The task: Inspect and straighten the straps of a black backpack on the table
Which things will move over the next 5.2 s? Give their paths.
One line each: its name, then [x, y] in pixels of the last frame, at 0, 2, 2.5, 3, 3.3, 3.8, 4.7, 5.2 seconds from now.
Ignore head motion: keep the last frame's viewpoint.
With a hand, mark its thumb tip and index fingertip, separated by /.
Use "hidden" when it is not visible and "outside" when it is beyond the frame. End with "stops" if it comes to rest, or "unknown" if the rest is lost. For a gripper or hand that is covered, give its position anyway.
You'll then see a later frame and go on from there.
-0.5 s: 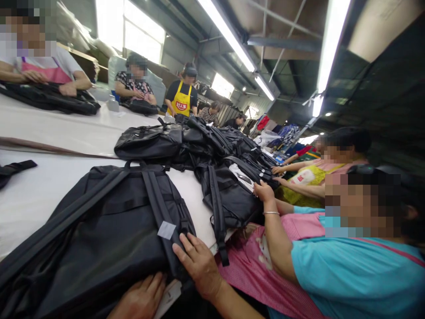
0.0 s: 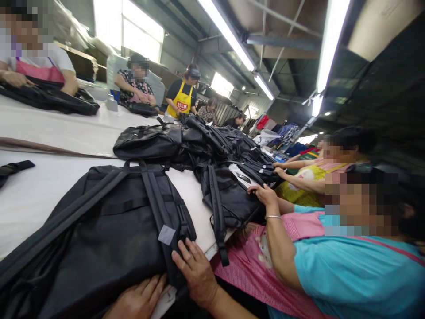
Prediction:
black backpack with gray patch: [112, 241] [112, 241] [112, 241] [112, 241] [112, 241] [112, 241] [126, 241] [131, 238]
right hand: [186, 272]/[174, 255] [185, 266]/[174, 255] [185, 265]/[173, 255] [185, 266]/[173, 255] [187, 269]/[173, 255] [190, 270]/[173, 256] [193, 269]/[173, 257] [187, 259]/[165, 256]

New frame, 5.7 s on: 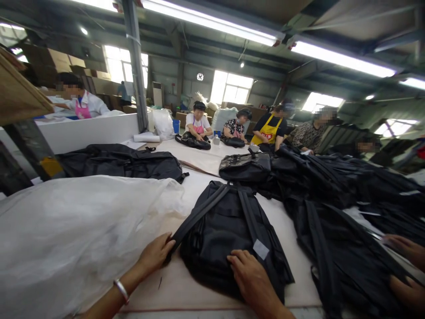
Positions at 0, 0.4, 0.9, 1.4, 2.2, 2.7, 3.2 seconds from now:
left hand: [175, 242]/[176, 238] [170, 210]/[169, 214] [186, 204]/[185, 205] [189, 216]/[187, 214] [200, 239]/[203, 224] [200, 242]/[198, 224] [194, 247]/[200, 224]
right hand: [237, 268]/[226, 261] [222, 245]/[215, 240] [206, 230]/[208, 222] [204, 229]/[207, 227] [208, 229]/[210, 234] [207, 236]/[202, 234] [204, 224]/[199, 231]

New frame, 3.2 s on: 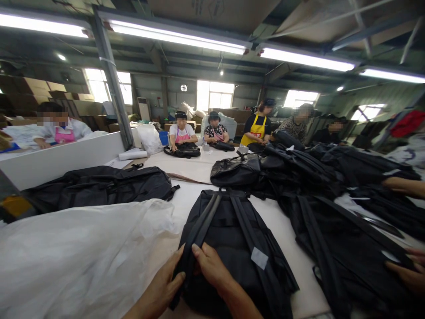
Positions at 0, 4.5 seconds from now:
left hand: [183, 273]/[189, 244] [190, 239]/[198, 252]
right hand: [192, 244]/[189, 252] [196, 241]/[198, 250]

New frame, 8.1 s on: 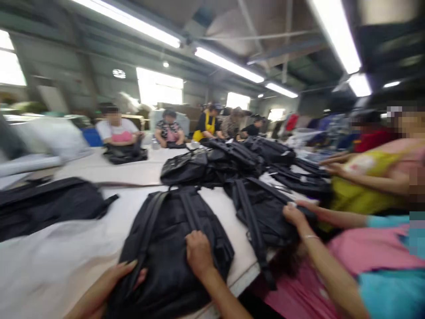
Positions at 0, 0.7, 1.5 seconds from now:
black backpack with gray patch: [171, 248] [162, 259] [154, 255]
left hand: [148, 257]/[142, 250] [120, 256]/[133, 268] [131, 266]/[134, 267]
right hand: [190, 245]/[188, 244] [128, 252]/[135, 249] [157, 198]/[165, 194]

